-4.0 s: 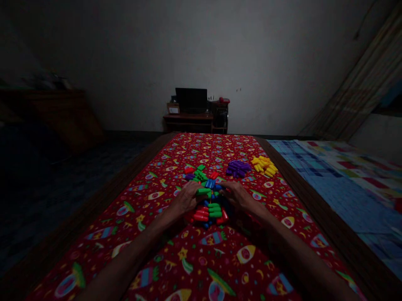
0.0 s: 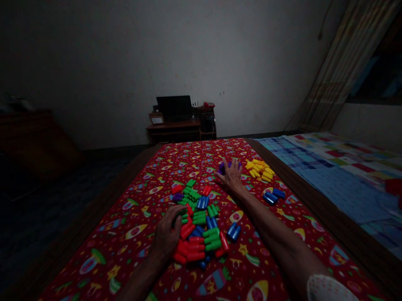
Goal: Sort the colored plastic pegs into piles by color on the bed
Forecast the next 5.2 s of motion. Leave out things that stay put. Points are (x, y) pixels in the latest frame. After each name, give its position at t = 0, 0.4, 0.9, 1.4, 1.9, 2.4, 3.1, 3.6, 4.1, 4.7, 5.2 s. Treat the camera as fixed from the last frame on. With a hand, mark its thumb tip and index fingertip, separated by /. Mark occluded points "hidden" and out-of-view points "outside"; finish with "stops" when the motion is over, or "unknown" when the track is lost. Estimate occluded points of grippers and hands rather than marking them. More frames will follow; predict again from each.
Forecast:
blue plastic peg block: (202, 203) (211, 203) (223, 203) (224, 201) (269, 188) (275, 194) (275, 194) hidden hidden hidden hidden
blue plastic peg block: hidden hidden (207, 207) (207, 207) (207, 207) (207, 207) (217, 201) (275, 188) (276, 192) (277, 199) (277, 199)
blue plastic peg block: hidden hidden hidden hidden hidden hidden hidden hidden (203, 242) (190, 230) (190, 235)
blue plastic peg block: hidden hidden hidden hidden hidden hidden hidden (206, 245) (206, 245) (206, 245) (218, 218)
left hand: (179, 217)/(186, 211) (180, 216)/(186, 210) (180, 217)/(188, 211) (180, 217)/(189, 213) (181, 216)/(190, 214) (181, 217)/(189, 214) (188, 222)/(195, 218) (199, 234)/(204, 231) (197, 235)/(199, 228) (194, 226)/(192, 216) (200, 223)/(197, 211)
right hand: (215, 173)/(223, 161) (203, 215)/(198, 205) (225, 204)/(215, 193) (224, 198)/(219, 196) (271, 185)/(266, 185) (221, 209)/(215, 205) (224, 198)/(215, 193) (280, 184)/(275, 184) (260, 185)/(255, 187) (224, 231)/(215, 236) (218, 221)/(218, 221)

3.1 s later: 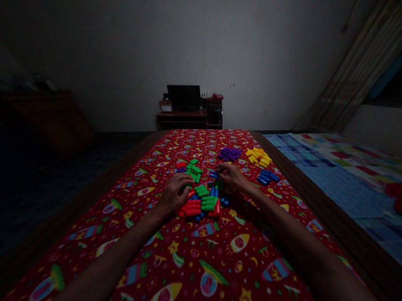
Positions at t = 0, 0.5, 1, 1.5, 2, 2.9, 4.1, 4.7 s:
blue plastic peg block: (214, 175) (268, 172) (267, 173) (266, 174) (266, 174) (266, 174) hidden hidden
blue plastic peg block: hidden hidden (199, 200) (189, 187) (189, 184) (193, 180) (265, 179) (268, 178)
blue plastic peg block: hidden (202, 208) (202, 208) (202, 208) (213, 184) (275, 182) stops
left hand: (188, 186)/(194, 185) (196, 197)/(201, 196) (195, 199)/(197, 195) (192, 191)/(192, 184) (197, 185)/(196, 177) (194, 184)/(194, 173) (203, 195)/(206, 198) (182, 187)/(185, 174)
right hand: (221, 174)/(214, 169) (274, 169)/(270, 169) (254, 166)/(250, 167) (217, 198)/(210, 201) (213, 187)/(213, 189) unknown

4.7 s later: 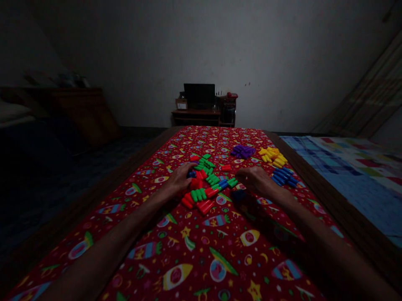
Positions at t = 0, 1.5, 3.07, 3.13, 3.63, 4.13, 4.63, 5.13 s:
blue plastic peg block: (223, 184) (219, 186) (222, 183) (223, 184) (271, 170) (282, 171) stops
blue plastic peg block: (192, 175) (293, 178) (300, 198) (300, 198) (300, 198) (300, 198) (293, 189) hidden
left hand: (195, 178)/(199, 166) (217, 193)/(216, 189) (216, 184)/(219, 184) (218, 185)/(221, 182) (210, 180)/(216, 171) (212, 185)/(220, 182) (211, 187)/(217, 186) (213, 190)/(217, 189)
right hand: (241, 178)/(239, 183) (292, 168)/(287, 169) (227, 189)/(222, 184) (227, 189)/(224, 187) (273, 171)/(283, 177) (290, 171)/(300, 178) (295, 191)/(289, 185) (280, 183)/(278, 188)

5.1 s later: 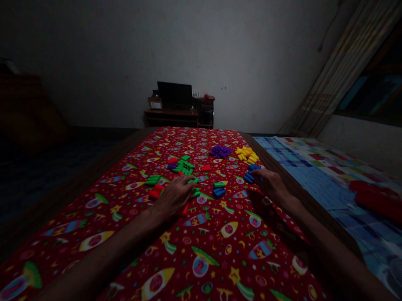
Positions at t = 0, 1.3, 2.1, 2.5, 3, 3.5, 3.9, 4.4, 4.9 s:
blue plastic peg block: (219, 192) (239, 180) hidden hidden hidden hidden hidden hidden hidden
green plastic peg block: hidden hidden (190, 180) (190, 180) (190, 187) (220, 168) stops
green plastic peg block: (219, 185) (219, 185) (219, 185) (219, 185) (219, 185) (219, 185) (200, 191) (225, 171) (224, 171)
left hand: (193, 191)/(197, 190) (193, 191)/(198, 190) (173, 174)/(176, 171) (155, 172)/(161, 174) (156, 173)/(161, 176) (156, 173)/(161, 176) (156, 174)/(161, 177) (156, 173)/(162, 177) (156, 183)/(160, 177)
right hand: (253, 178)/(252, 183) (239, 176)/(232, 175) (202, 171)/(199, 169) (191, 180)/(187, 174) (192, 190)/(188, 191) (219, 167)/(218, 165) (204, 194)/(200, 188) (224, 171)/(224, 169) (187, 193)/(186, 191)

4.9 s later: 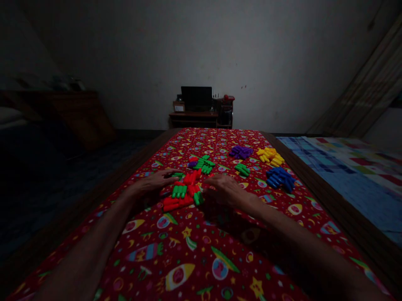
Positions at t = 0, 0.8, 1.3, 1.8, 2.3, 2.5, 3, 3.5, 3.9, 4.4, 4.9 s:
green plastic peg block: (199, 198) (211, 182) (237, 169) (240, 167) (244, 170) hidden hidden hidden hidden hidden hidden
green plastic peg block: (178, 176) (178, 176) (178, 176) (180, 177) (210, 181) (225, 171) (236, 157) (238, 169) hidden hidden hidden
green plastic peg block: (180, 191) (189, 188) (195, 186) (195, 187) (195, 187) (195, 187) (197, 186) (201, 175) (217, 169) (240, 167) (236, 164)
left hand: (180, 179)/(182, 174) (201, 185)/(204, 173) (203, 187)/(207, 179) (178, 177)/(179, 175) (207, 179)/(207, 176) (199, 180)/(198, 176) (194, 186)/(197, 181) (200, 178)/(198, 171) (205, 181)/(205, 171) (195, 176)/(201, 172) (197, 168)/(201, 167)
right hand: (207, 192)/(206, 190) (216, 183)/(209, 179) (242, 171)/(237, 172) (242, 167)/(237, 168) (212, 182)/(210, 180) (226, 171)/(227, 174) (241, 160)/(238, 158) (239, 167)/(231, 162) (224, 172)/(220, 172) (246, 166)/(241, 167) (243, 165)/(235, 159)

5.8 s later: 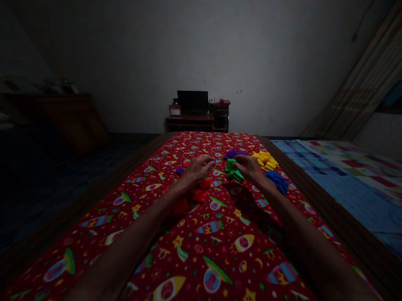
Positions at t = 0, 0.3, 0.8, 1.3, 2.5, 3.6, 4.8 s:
green plastic peg block: hidden (202, 174) (203, 173) (230, 161) hidden hidden hidden
green plastic peg block: hidden (205, 166) (205, 166) hidden (227, 164) (231, 168) (231, 168)
left hand: (215, 163)/(216, 163) (201, 165)/(205, 161) (204, 164)/(206, 163) (218, 161)/(221, 158) (224, 161)/(226, 162) unknown
right hand: (234, 164)/(231, 163) (247, 167)/(246, 168) (244, 161)/(244, 167) (233, 163)/(230, 160) (231, 165)/(225, 160) (250, 156)/(250, 162) (246, 169)/(243, 168)

